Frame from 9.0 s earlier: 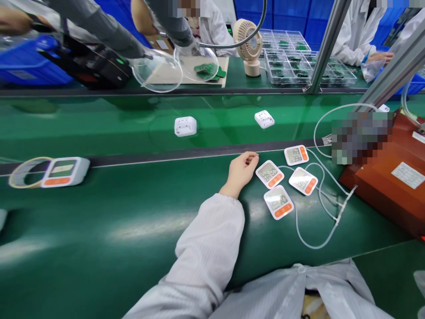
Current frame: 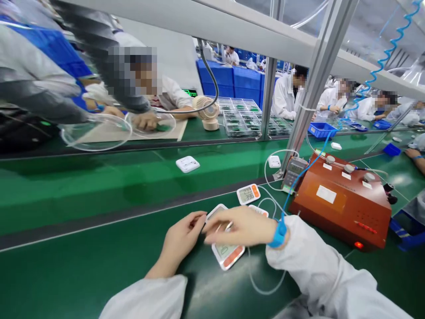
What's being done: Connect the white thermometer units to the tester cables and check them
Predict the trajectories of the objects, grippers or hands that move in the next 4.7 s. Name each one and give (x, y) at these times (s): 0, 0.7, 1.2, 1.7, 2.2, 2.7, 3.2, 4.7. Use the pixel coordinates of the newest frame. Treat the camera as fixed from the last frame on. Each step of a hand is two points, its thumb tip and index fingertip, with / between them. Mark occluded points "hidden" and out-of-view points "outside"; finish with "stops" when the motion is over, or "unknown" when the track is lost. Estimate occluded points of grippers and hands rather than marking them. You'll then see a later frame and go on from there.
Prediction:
white thermometer unit with orange buttons: (218, 217) (221, 204) (206, 214) (193, 213) (187, 210) stops
white thermometer unit with orange buttons: (228, 252) (228, 252) (228, 252) (231, 262) (198, 244) (175, 244) (172, 225) (178, 223)
white thermometer unit with orange buttons: (259, 213) (259, 213) (259, 213) (259, 213) (259, 213) (259, 213) (251, 226) (137, 234)
thin translucent tester tube: hidden hidden (260, 211) (232, 209) stops
thin translucent tester tube: (260, 292) (260, 292) (260, 292) (260, 292) (245, 262) (249, 299) (238, 300) (238, 300)
left hand: (206, 217)/(207, 217) (222, 214)/(218, 204) (217, 221)/(212, 207) (195, 221)/(185, 216) (196, 246)/(208, 232) (182, 244)/(183, 243) (173, 229)/(168, 230) (139, 238)/(133, 232)

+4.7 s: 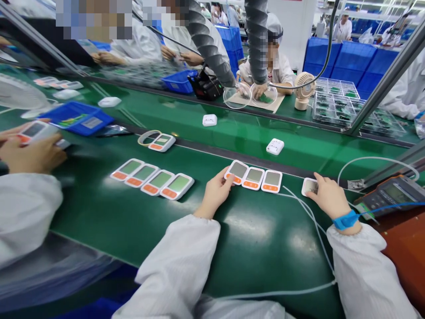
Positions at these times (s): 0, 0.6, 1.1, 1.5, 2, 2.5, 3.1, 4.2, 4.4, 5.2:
white thermometer unit with orange buttons: (272, 181) (272, 181) (272, 181) (272, 181) (272, 181) (272, 181) (272, 181) (267, 180) (276, 164) (271, 133)
white thermometer unit with orange buttons: (253, 178) (253, 178) (253, 178) (253, 178) (253, 178) (253, 178) (253, 178) (246, 179) (255, 160) (258, 131)
white thermometer unit with orange buttons: (236, 172) (240, 173) (240, 173) (240, 173) (240, 173) (244, 176) (267, 144) (213, 130) stops
white thermometer unit with orange buttons: (311, 188) (284, 207) (281, 207) (222, 170) (224, 170) (228, 169) (251, 141) (223, 124) stops
thin translucent tester tube: hidden (318, 235) (305, 224) (291, 195) (268, 238) stops
left hand: (235, 175)/(234, 168) (285, 217)/(289, 204) (279, 216)/(283, 208) (228, 178)/(226, 174) (225, 170)/(222, 166) (249, 189)/(250, 168) (267, 154)/(266, 140) (271, 193)/(267, 176) (279, 174)/(276, 159) (213, 159)/(208, 149)
right hand: (308, 193)/(316, 175) (286, 195)/(293, 210) (301, 199)/(302, 203) (299, 203)/(301, 196) (277, 239)/(279, 230) (280, 243)/(278, 234) (280, 239)/(277, 235) (281, 236)/(279, 235) (281, 237)/(279, 235) (283, 233)/(280, 234)

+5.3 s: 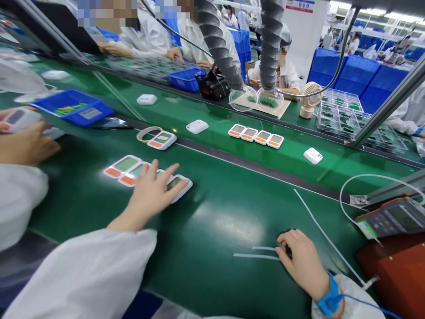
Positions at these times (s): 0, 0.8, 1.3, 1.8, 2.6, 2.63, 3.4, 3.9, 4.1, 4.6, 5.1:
white thermometer unit with orange buttons: (177, 187) (292, 200) (298, 222) (299, 224) (299, 226) (299, 225) (292, 208) (309, 221) stops
thin translucent tester tube: (325, 235) (311, 218) (315, 240) (312, 236) (314, 238) (314, 238) (347, 272) stops
left hand: (192, 179)/(186, 167) (294, 199)/(293, 185) (300, 213)/(310, 208) (303, 217)/(312, 209) (305, 221)/(312, 211) (305, 221)/(312, 211) (299, 210)/(290, 188) (308, 235)/(307, 200) (308, 232)/(307, 199) stops
right hand: (282, 249)/(279, 247) (316, 219)/(312, 212) (310, 228)/(308, 228) (309, 227)/(307, 228) (307, 229)/(306, 234) (306, 229)/(306, 234) (310, 230)/(312, 219) (314, 225)/(322, 208) (312, 225)/(320, 207) stops

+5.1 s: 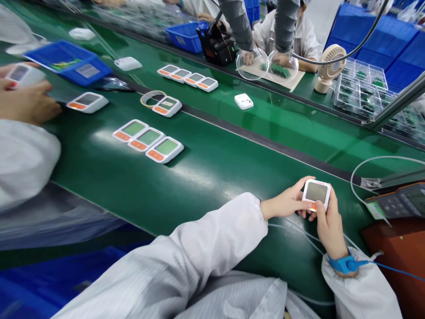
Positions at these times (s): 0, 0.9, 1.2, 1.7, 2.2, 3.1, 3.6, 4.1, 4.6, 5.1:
white thermometer unit with orange buttons: (316, 195) (316, 196) (316, 196) (316, 196) (318, 194) (336, 189) stops
white thermometer unit with orange buttons: (165, 150) (165, 150) (165, 150) (165, 150) (165, 150) (165, 150) (168, 146) (214, 153) (302, 205) (300, 205)
thin translucent tester tube: (303, 230) (303, 230) (303, 230) (303, 230) (303, 230) (280, 216) (291, 203) (303, 208) (316, 213) (314, 213)
left hand: (318, 207)/(316, 181) (318, 207)/(316, 180) (318, 207)/(315, 180) (317, 207)/(315, 180) (319, 206)/(314, 175) (294, 174)/(297, 167) (204, 146)/(183, 133) (227, 159)/(216, 143) (310, 196)/(313, 190) (308, 196)/(314, 191)
right hand: (318, 201)/(326, 186) (318, 201)/(327, 186) (318, 201)/(327, 186) (318, 202)/(325, 186) (321, 199)/(334, 183) (291, 215)/(291, 211) (301, 211)/(292, 202) (304, 206)/(302, 206) (312, 208)/(309, 208) (311, 210)/(309, 211)

